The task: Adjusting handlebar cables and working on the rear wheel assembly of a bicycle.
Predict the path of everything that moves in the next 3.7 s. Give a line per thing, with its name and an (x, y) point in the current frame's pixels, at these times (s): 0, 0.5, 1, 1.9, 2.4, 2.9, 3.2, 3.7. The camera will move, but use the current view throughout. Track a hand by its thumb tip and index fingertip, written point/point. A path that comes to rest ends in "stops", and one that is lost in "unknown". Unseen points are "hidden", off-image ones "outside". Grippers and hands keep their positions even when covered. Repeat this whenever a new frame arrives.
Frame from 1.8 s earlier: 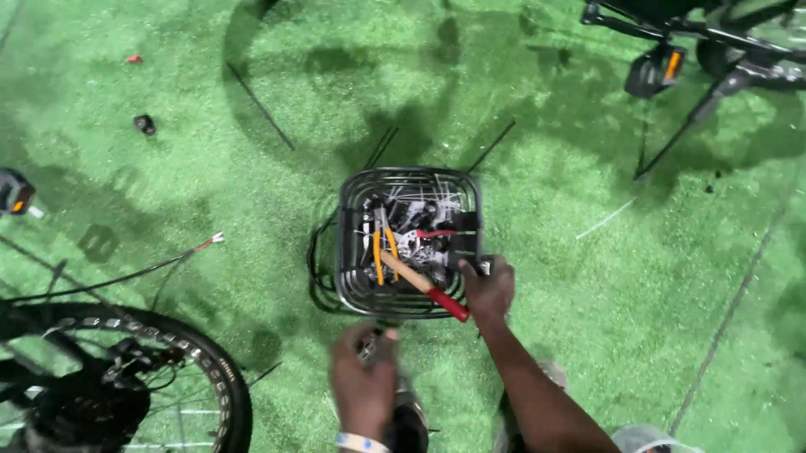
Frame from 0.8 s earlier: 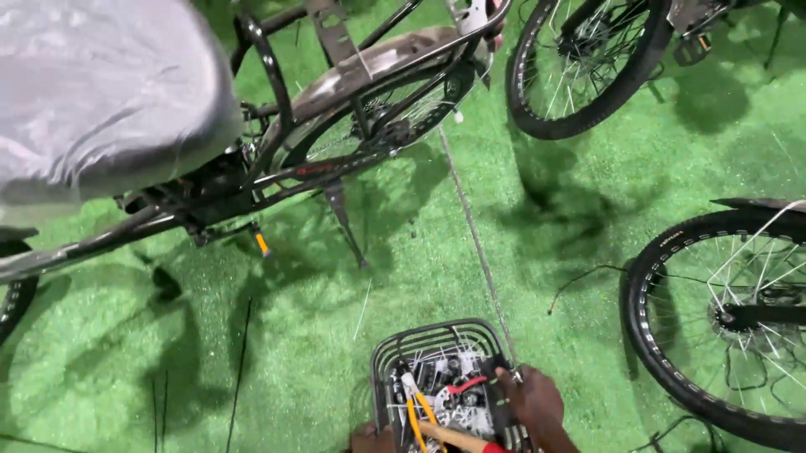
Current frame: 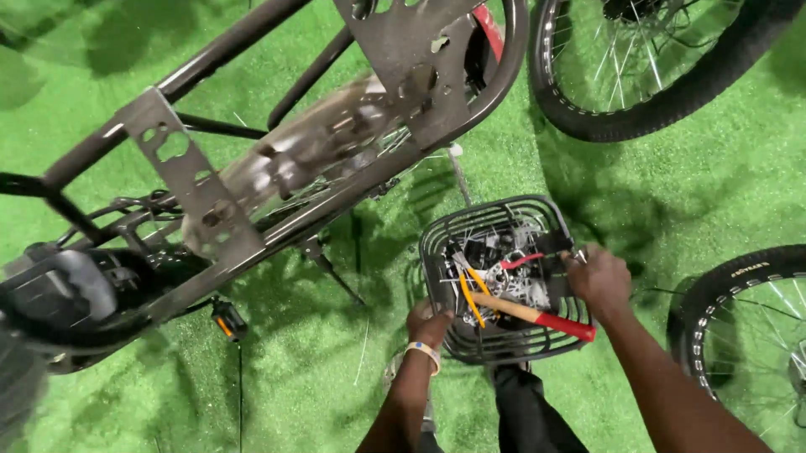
black wire basket of tools and parts: (504, 279) (478, 234) stops
folding metal hex key set: (578, 257) (536, 197) (472, 204) (441, 195) (403, 210) (409, 217) (399, 221) (373, 208)
left hand: (456, 313)/(434, 301) (448, 251)/(426, 248) (457, 199)/(458, 191) (336, 242)/(330, 246) (321, 248)/(311, 251) (362, 238)/(348, 244) (342, 246)/(337, 252) (339, 254)/(336, 258)
right hand: (563, 265)/(571, 273) (529, 210)/(539, 208) (475, 206)/(462, 195) (409, 191)/(406, 166) (394, 203)/(390, 208) (381, 225)/(376, 215) (399, 212)/(366, 223) (366, 210)/(349, 211)

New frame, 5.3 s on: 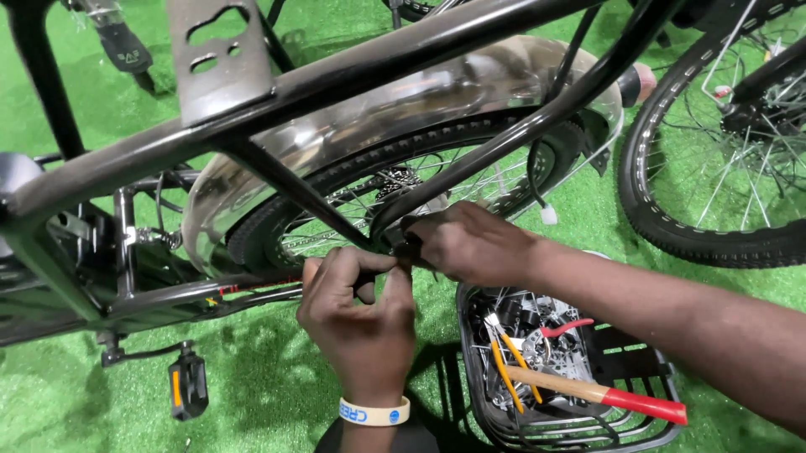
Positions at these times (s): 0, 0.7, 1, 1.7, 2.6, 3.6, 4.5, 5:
folding metal hex key set: hidden hidden hidden hidden hidden (513, 226) (506, 235) (502, 240)
black brake cable: hidden hidden hidden (357, 264) (357, 264) (372, 257) (378, 254) (370, 256)
left hand: (389, 271)/(390, 276) (422, 259)/(407, 263) (418, 259)/(409, 269) (395, 256)/(378, 267) (418, 233)/(402, 242) (439, 249)/(421, 252) (436, 241)/(425, 253) (440, 242)/(424, 254)
right hand: (449, 235)/(430, 235) (510, 248)/(483, 248) (524, 252)/(493, 253) (521, 239)/(490, 247) (518, 257)/(488, 244) (485, 235)/(476, 230) (489, 245)/(477, 241) (500, 239)/(474, 233)

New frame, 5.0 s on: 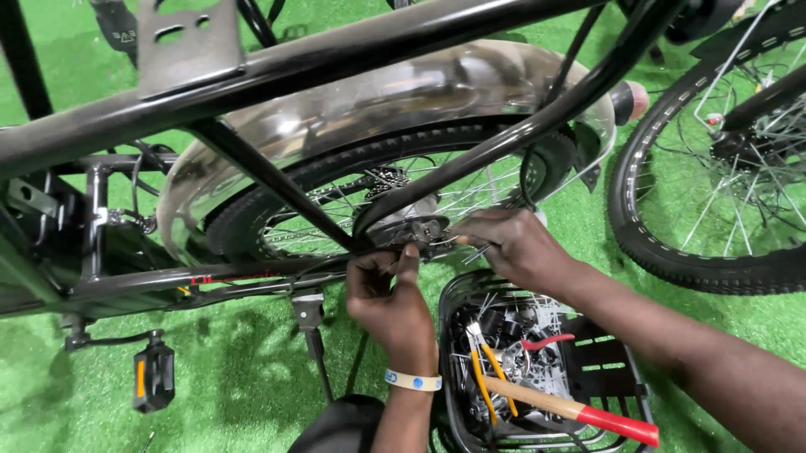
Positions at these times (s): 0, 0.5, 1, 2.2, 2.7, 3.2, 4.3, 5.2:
black brake cable: (343, 258) (358, 265) (358, 265) (362, 263) (367, 256) (363, 252) stops
left hand: (416, 248)/(398, 259) (419, 255)/(411, 267) (417, 258)/(408, 269) (422, 263)/(415, 260) (438, 253)/(439, 271) (436, 237)/(417, 249) (430, 261)/(439, 245) (453, 260)/(441, 261)
right hand: (478, 249)/(452, 241) (489, 250)/(460, 257) (470, 262)/(444, 242) (447, 265)/(442, 259) (441, 258)/(444, 248) (445, 246)/(441, 234) (447, 252)/(444, 253) (466, 268)/(461, 262)

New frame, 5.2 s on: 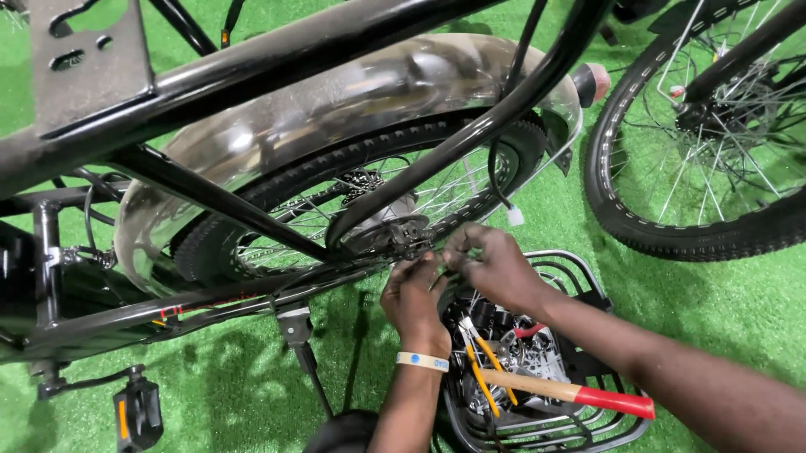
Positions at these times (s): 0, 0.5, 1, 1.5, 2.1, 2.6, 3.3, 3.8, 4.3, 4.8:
folding metal hex key set: (469, 255) (461, 250) (451, 252) hidden hidden hidden hidden hidden hidden (490, 294)
left hand: (436, 258)/(424, 260) (431, 263)/(430, 264) (414, 258)/(403, 262) (413, 249)/(417, 250) (410, 255)/(418, 255) (409, 254)/(423, 251) (411, 255)/(427, 251) (416, 257)/(424, 256) (408, 253)/(413, 257) (452, 279)/(446, 276)
right hand: (450, 264)/(445, 258) (440, 253)/(432, 244) (431, 258)/(428, 251) (439, 254)/(429, 239) (476, 277)/(449, 248) (437, 264)/(440, 261) (449, 266)/(446, 276) (458, 288)/(461, 301) (460, 259)/(459, 246) (476, 212)/(465, 239)

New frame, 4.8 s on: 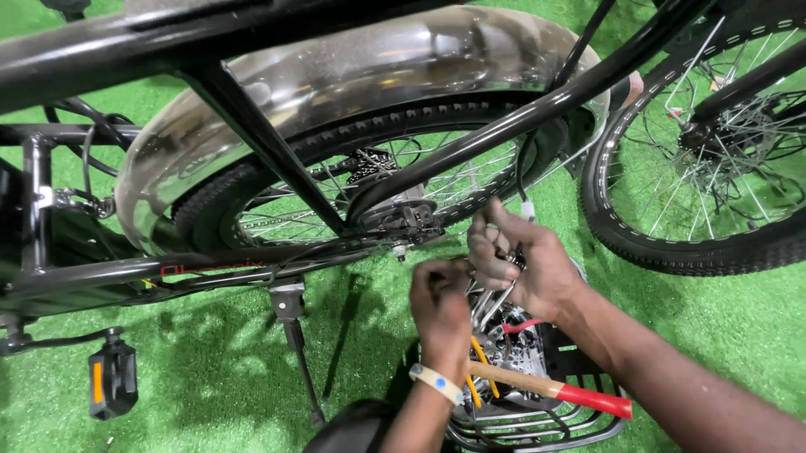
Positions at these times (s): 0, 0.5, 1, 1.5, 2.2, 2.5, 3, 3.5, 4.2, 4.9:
folding metal hex key set: (499, 287) (517, 260) (478, 282) (490, 243) (452, 235) (461, 232) (480, 223) (480, 227) (500, 238) (506, 233)
left hand: (459, 269)/(454, 265) (462, 285)/(475, 283) (434, 282)/(455, 274) (416, 241)/(417, 243) (413, 241)/(419, 248) (413, 244)/(426, 242) (412, 243)/(423, 241) (411, 243)/(423, 242) (411, 246)/(416, 260) (411, 244)/(410, 265)
right hand: (494, 204)/(479, 230) (559, 168)/(536, 200) (485, 252)/(468, 275) (472, 251)/(468, 246) (456, 246)/(456, 235) (449, 263)/(451, 252) (481, 234)/(480, 230) (478, 240)/(476, 229) (494, 253)/(493, 244) (497, 243)/(493, 238)

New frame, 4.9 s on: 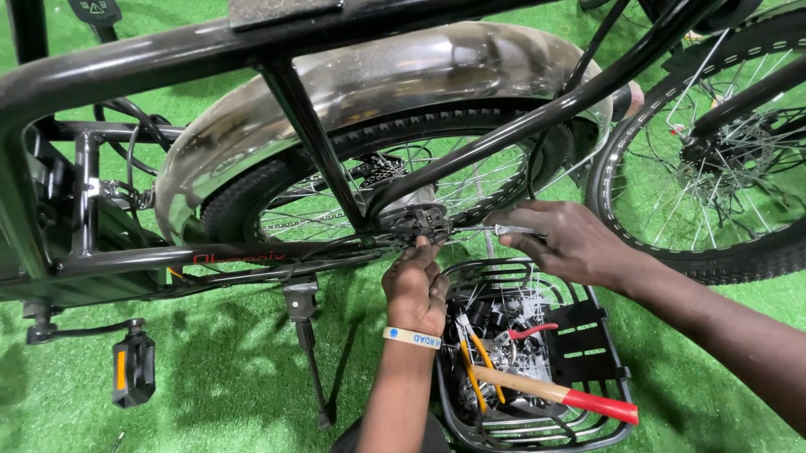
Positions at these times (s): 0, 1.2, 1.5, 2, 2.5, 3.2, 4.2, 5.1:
folding metal hex key set: (514, 230) (492, 214) (501, 218) (494, 214) (504, 222) (496, 216) stops
right hand: (505, 240)/(501, 235) (502, 233)/(501, 219) (508, 227)/(514, 219) (503, 225)/(506, 211) (499, 234)/(507, 224) (509, 227)/(512, 210) (490, 236)/(511, 224) (490, 240)/(500, 219)

